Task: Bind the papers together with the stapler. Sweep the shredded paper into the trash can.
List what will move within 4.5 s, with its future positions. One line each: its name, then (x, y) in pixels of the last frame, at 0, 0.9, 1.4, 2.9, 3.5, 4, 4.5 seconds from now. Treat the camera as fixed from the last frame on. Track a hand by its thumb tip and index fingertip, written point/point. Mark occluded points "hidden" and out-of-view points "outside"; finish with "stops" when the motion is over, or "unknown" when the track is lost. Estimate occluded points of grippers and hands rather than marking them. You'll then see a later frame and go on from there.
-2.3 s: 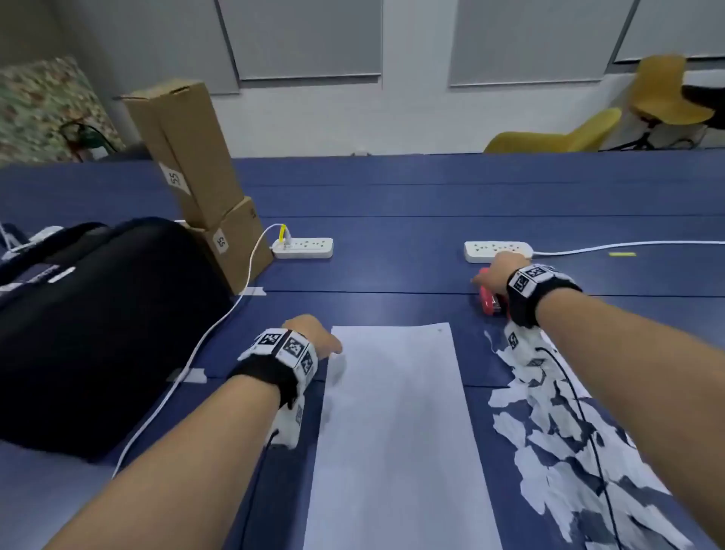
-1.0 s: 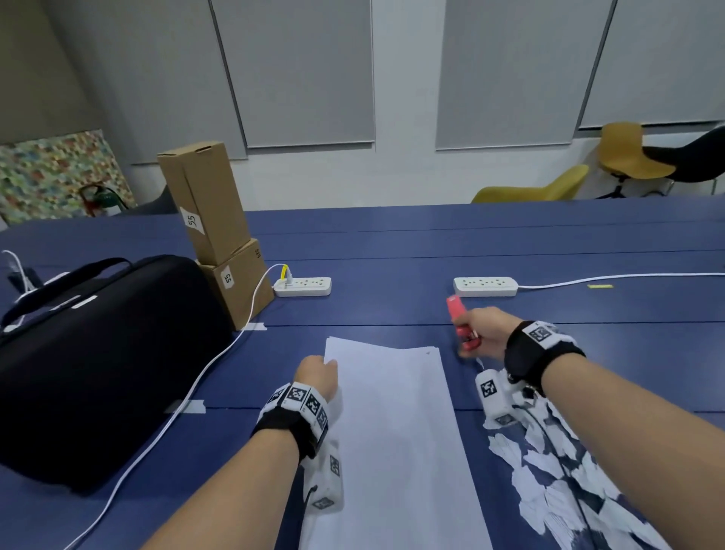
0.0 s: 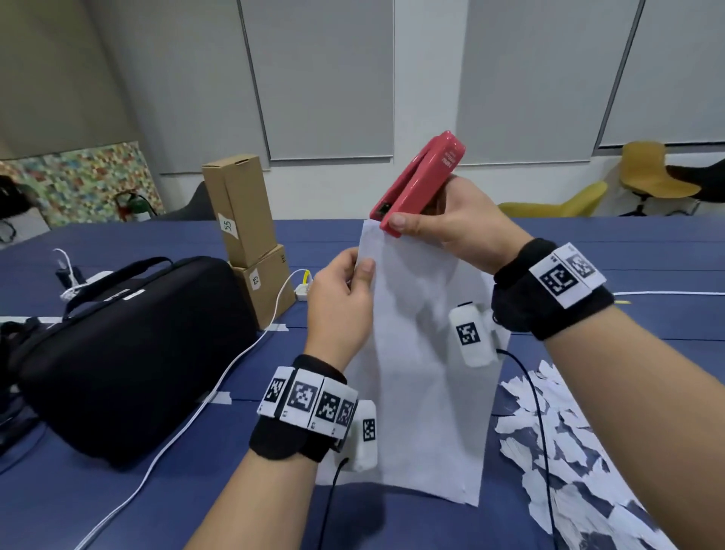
white paper stack: (417, 363) (418, 356) (377, 345) (393, 330) stops
red stapler: (419, 181) (455, 150) (463, 329) (477, 361) stops
left hand: (367, 257)/(380, 257) (365, 254)/(373, 269) (309, 256)/(307, 277) (399, 349)/(384, 339) (487, 531)/(431, 481) (488, 517)/(432, 467) (559, 509)/(550, 477)
right hand: (392, 221)/(392, 203) (415, 177)/(420, 168) (462, 356)/(467, 337) (428, 318)/(431, 325) outside outside outside

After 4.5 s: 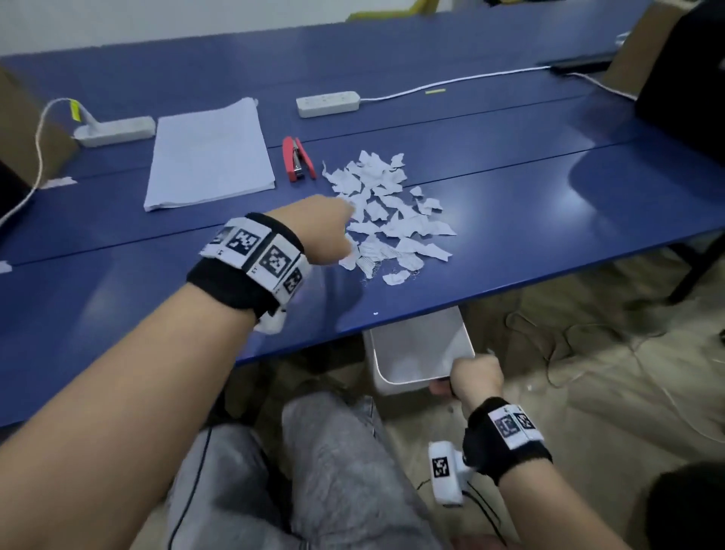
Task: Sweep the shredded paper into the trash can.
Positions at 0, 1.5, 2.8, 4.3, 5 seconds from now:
shredded paper pile: (387, 215) (374, 224) (376, 203) (381, 173) (377, 194)
white trash can: (419, 352) (452, 382) (455, 358) (456, 360) (441, 359)
left hand: (341, 241)/(343, 225) (459, 333)/(457, 297) (467, 366)/(464, 325) (438, 199)/(441, 192) (407, 231)/(405, 207)
right hand: (454, 372)/(447, 368) (485, 406)/(472, 403) (495, 412)/(485, 407) (506, 389)/(491, 388) (496, 392)/(485, 393)

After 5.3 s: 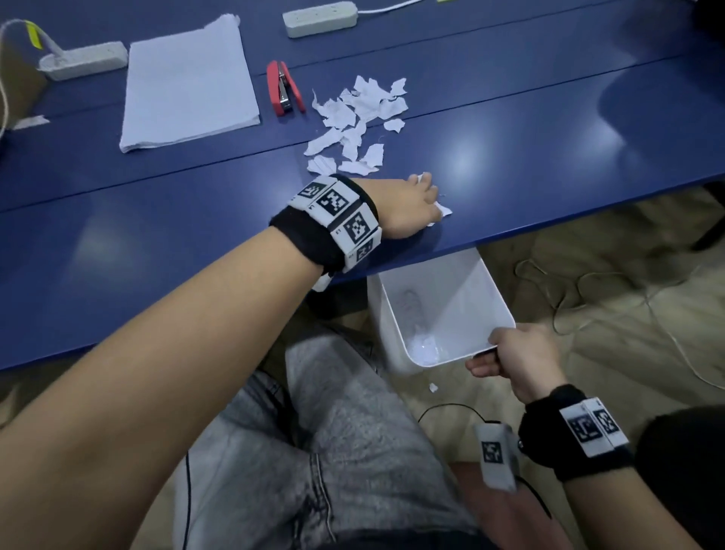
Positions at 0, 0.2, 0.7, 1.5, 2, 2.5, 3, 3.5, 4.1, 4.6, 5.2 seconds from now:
shredded paper pile: (357, 125) (360, 133) (362, 132) (362, 132) (366, 124) (377, 115) (376, 112) (371, 108) (381, 97) (407, 131) (424, 168)
white trash can: (438, 310) (446, 312) (462, 325) (463, 326) (443, 314) (446, 316) (454, 315) (461, 327) (441, 312) (445, 308) (450, 307)
left hand: (422, 206)/(422, 195) (455, 245)/(452, 212) (478, 277)/(482, 237) (468, 293)/(471, 262) (339, 166)/(332, 176) (437, 211)/(431, 175) (462, 232)/(464, 208) (487, 292)/(486, 255) (352, 114)/(343, 94) (404, 183)/(394, 154) (372, 147)/(371, 154)
right hand: (495, 341)/(484, 343) (496, 345)/(486, 346) (505, 350)/(493, 347) (511, 352)/(498, 351) (504, 347)/(492, 349) (507, 351)/(496, 351) (514, 350)/(500, 351) (510, 351)/(498, 351) (501, 338)/(487, 339) (502, 335)/(492, 335) (508, 340)/(495, 339)

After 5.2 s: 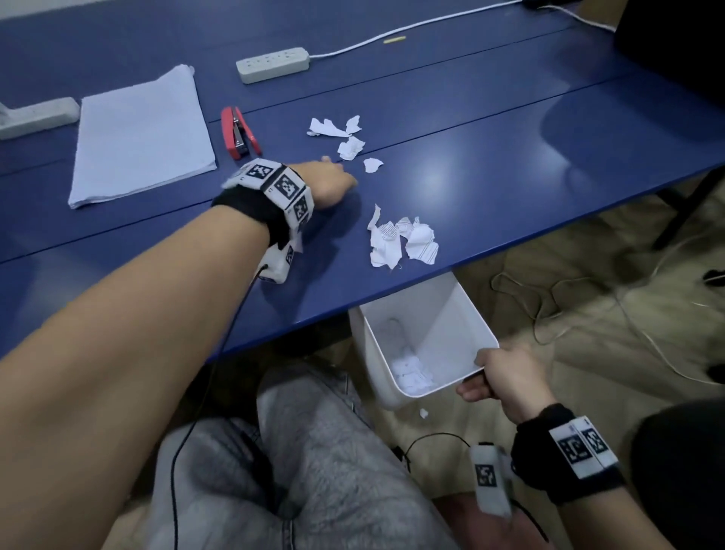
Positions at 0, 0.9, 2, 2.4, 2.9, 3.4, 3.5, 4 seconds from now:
shredded paper pile: (379, 204) (349, 148) (364, 137) (360, 148) (392, 214) stops
white trash can: (423, 337) (444, 358) (432, 340) (431, 334) (437, 329) (423, 328) stops
left hand: (328, 187)/(330, 192) (460, 328)/(459, 292) (360, 144)/(352, 155) (345, 136)/(351, 139) (407, 189)/(411, 182) (314, 167)/(320, 173) (342, 180)/(341, 177) (349, 173)/(359, 175)
right hand: (483, 365)/(470, 366) (495, 379)/(484, 379) (493, 368)/(480, 369) (490, 360)/(478, 364) (493, 355)/(482, 352) (477, 352)/(467, 354) stops

